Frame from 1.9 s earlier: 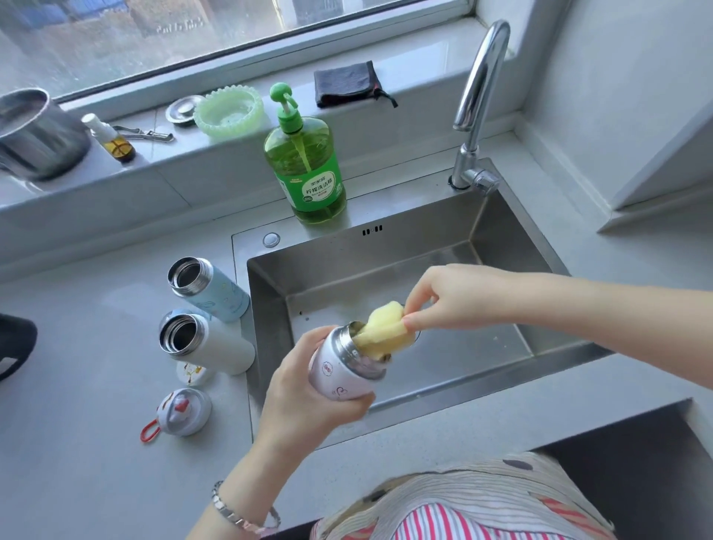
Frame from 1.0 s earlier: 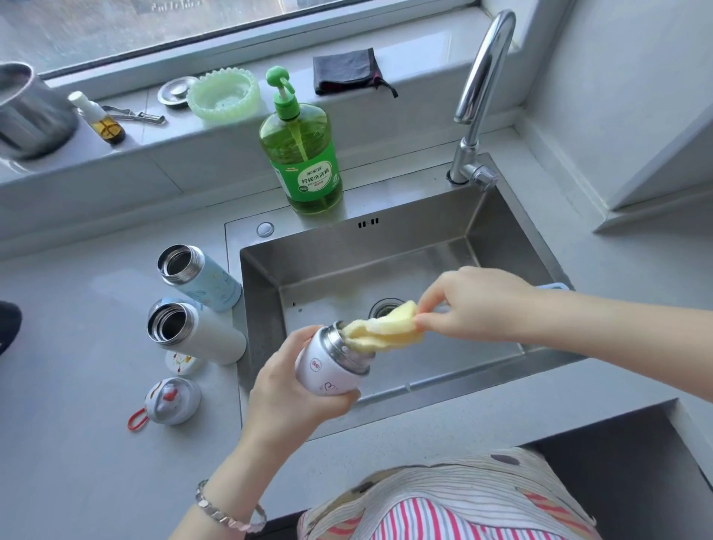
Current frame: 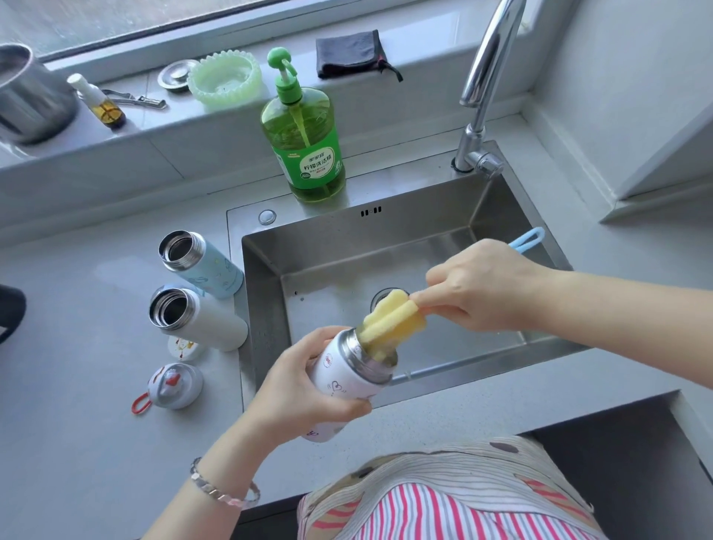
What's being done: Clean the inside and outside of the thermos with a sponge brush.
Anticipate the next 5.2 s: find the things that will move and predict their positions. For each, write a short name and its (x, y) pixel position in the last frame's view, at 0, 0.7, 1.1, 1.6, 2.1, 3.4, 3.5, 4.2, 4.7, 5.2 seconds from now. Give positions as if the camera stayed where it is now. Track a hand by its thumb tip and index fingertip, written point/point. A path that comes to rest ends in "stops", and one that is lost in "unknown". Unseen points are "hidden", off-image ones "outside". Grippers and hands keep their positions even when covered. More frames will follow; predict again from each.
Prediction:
small white patterned thermos: (343, 379) (343, 356) (360, 347) (370, 335) (360, 344) (353, 351) (349, 344) (344, 335) (345, 350) (348, 352)
yellow sponge brush with blue handle: (409, 312) (400, 334) (385, 327) (402, 291) (388, 302) (394, 334) (387, 331) (380, 317) (376, 336) (366, 319)
left hand: (367, 413)/(365, 337) (370, 396)/(350, 328) (387, 384)/(364, 318) (403, 380)/(377, 302) (391, 387)/(365, 312) (394, 386)/(355, 314) (391, 380)/(348, 310) (388, 367)/(343, 303) (381, 389)/(348, 317) (378, 391)/(351, 323)
right hand: (422, 300)/(437, 315) (452, 321)/(430, 330) (409, 304)/(413, 318) (437, 231)/(444, 245) (418, 260)/(417, 267) (421, 245)/(409, 296) (425, 242)/(411, 291) (441, 236)/(415, 285) (388, 279)/(392, 315) (388, 258)/(390, 295)

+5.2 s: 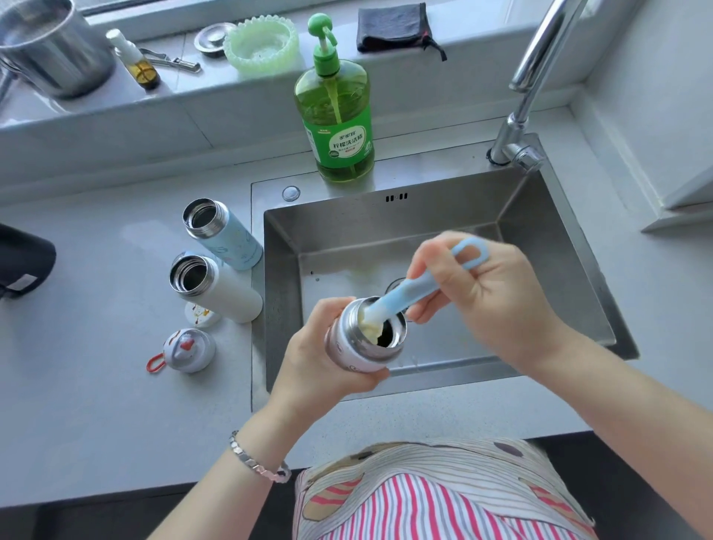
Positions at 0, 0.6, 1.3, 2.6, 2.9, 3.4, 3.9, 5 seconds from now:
small white patterned thermos: (362, 337) (356, 332) (342, 296) (313, 302) stops
yellow sponge brush with blue handle: (388, 306) (386, 320) (385, 263) (398, 277) (406, 313) (431, 300) (387, 315) (422, 296)
tall plain white thermos: (221, 289) (221, 289) (221, 289) (221, 289) (223, 294) (335, 297) (368, 284) (361, 287)
left hand: (389, 380)/(369, 308) (380, 374)/(361, 304) (361, 323)/(344, 277) (282, 326)/(275, 298) (212, 326)/(205, 305) (289, 314)/(297, 315) (328, 307)/(335, 297) (326, 285)/(337, 299)
right hand: (418, 245)/(414, 284) (411, 266)/(404, 298) (443, 226)/(423, 246) (440, 280)/(427, 270) (447, 346)/(419, 328) (447, 334)/(430, 301) (422, 337)/(387, 310) (451, 325)/(425, 288)

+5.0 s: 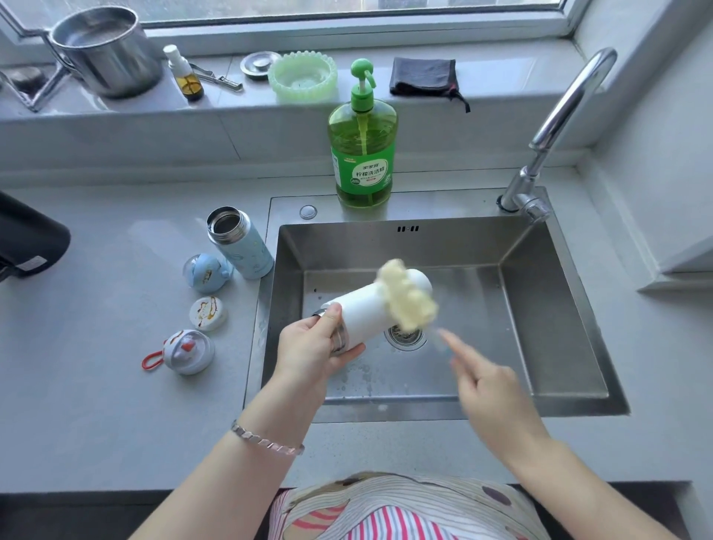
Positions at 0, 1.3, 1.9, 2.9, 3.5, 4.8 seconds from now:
yellow sponge brush with blue handle: (429, 326) (472, 290) (446, 309) (426, 335) (456, 308) (394, 330)
tall plain white thermos: (370, 311) (411, 333) (378, 310) (377, 300) (399, 338) (380, 307)
left hand: (339, 304)/(348, 319) (361, 342)/(366, 332) (350, 327)/(355, 309) (329, 309)/(345, 314) (349, 324)/(355, 329) (336, 322)/(347, 310)
right hand: (455, 358)/(433, 319) (459, 307)/(456, 321) (469, 332)/(455, 312) (447, 361)/(429, 343) (446, 314)/(436, 333) (436, 367)/(400, 316)

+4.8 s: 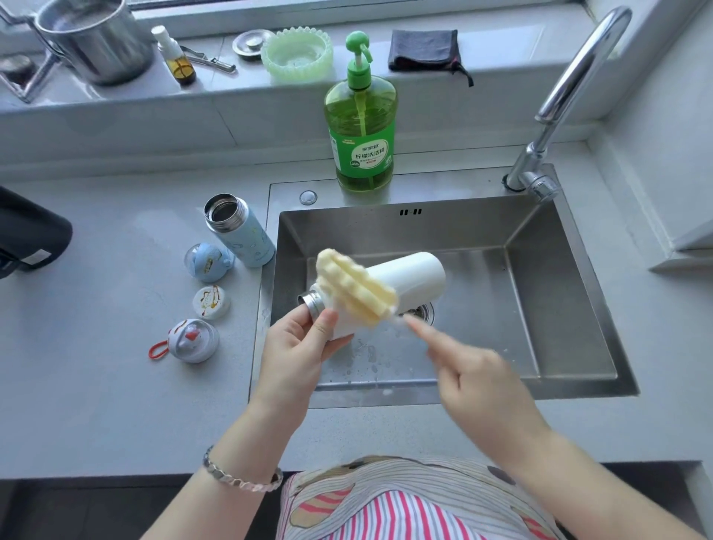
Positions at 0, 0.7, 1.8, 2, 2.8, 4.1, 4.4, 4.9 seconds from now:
yellow sponge brush with blue handle: (394, 315) (428, 295) (452, 297) (452, 297) (445, 304) (459, 296) (453, 302) (441, 310)
tall plain white thermos: (381, 292) (350, 287) (354, 298) (362, 300) (346, 300) (388, 316) (379, 314) (341, 370)
left hand: (336, 308)/(346, 296) (308, 286)/(327, 292) (304, 299)/(320, 317) (310, 301)/(322, 320) (298, 301)/(311, 319) (358, 270)/(337, 272) (361, 272)/(345, 270) (399, 321)/(378, 315)
right hand: (438, 351)/(401, 300) (462, 335)/(434, 286) (470, 326)/(458, 288) (471, 325)/(456, 286) (463, 339)/(448, 302) (436, 353)/(427, 325) (426, 365)/(420, 333) (469, 329)/(448, 303)

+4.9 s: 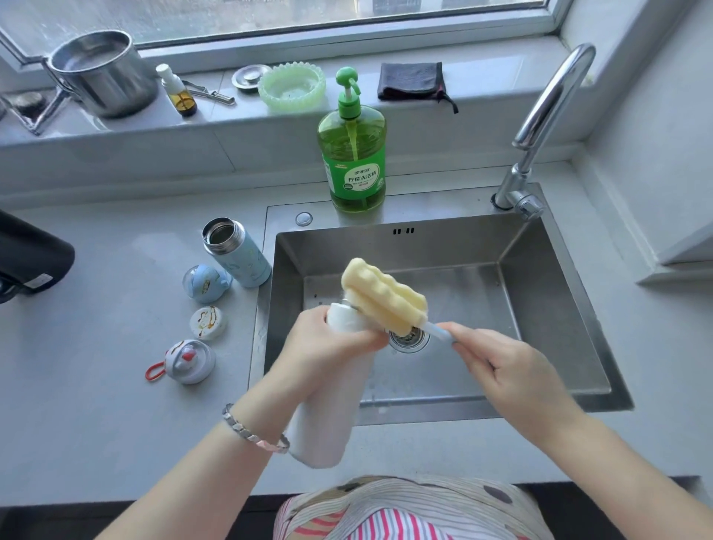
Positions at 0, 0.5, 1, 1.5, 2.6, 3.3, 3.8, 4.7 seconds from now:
yellow sponge brush with blue handle: (428, 327) (438, 336) (440, 310) (432, 332) (443, 327) (423, 344) (418, 354) (434, 324)
tall plain white thermos: (332, 387) (318, 389) (324, 385) (307, 375) (306, 373) (334, 370) (320, 370) (301, 348)
left hand: (388, 338)/(369, 333) (378, 347)/(357, 344) (384, 363)/(363, 341) (372, 372)/(354, 338) (368, 387)/(364, 327) (371, 346)/(346, 312) (367, 321)/(338, 308) (352, 376)/(360, 319)
right hand: (455, 345)/(435, 320) (476, 346)/(449, 326) (479, 315)/(457, 314) (459, 331)/(417, 307) (461, 310)/(433, 310) (431, 347)/(412, 334) (433, 363)/(412, 349) (430, 318)/(434, 318)

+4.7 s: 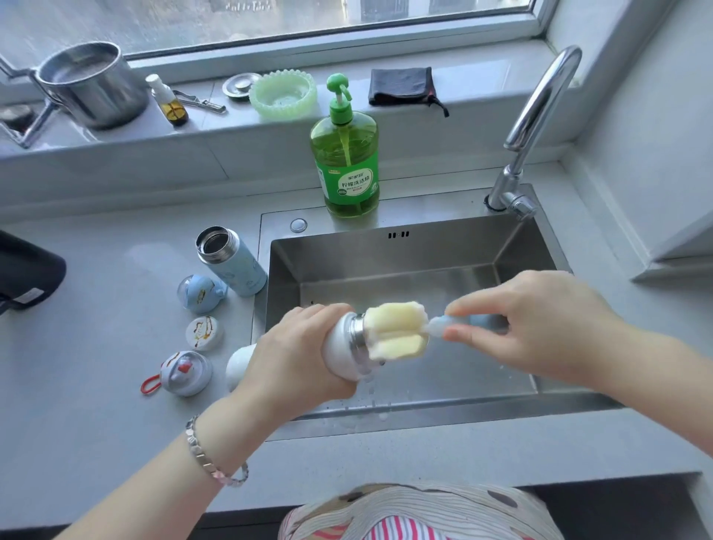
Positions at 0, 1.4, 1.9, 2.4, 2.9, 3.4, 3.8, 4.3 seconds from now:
yellow sponge brush with blue handle: (432, 327) (396, 356) (404, 357) (390, 360) (397, 357) (388, 371) (388, 387) (385, 371)
tall plain white thermos: (299, 356) (335, 365) (357, 380) (359, 377) (359, 392) (363, 382) stops
left hand: (352, 382)/(358, 324) (378, 392)/(372, 338) (404, 414)/(396, 341) (398, 414)/(386, 342) (396, 428)/(383, 356) (402, 414)/(391, 348) (406, 417)/(380, 346) (407, 405)/(380, 344)
right hand: (429, 322)/(433, 321) (408, 356)/(396, 348) (422, 332)/(425, 346) (428, 313)/(420, 330) (428, 290)/(427, 320) (403, 327)/(405, 348) (405, 326)/(400, 361) (443, 312)/(409, 364)

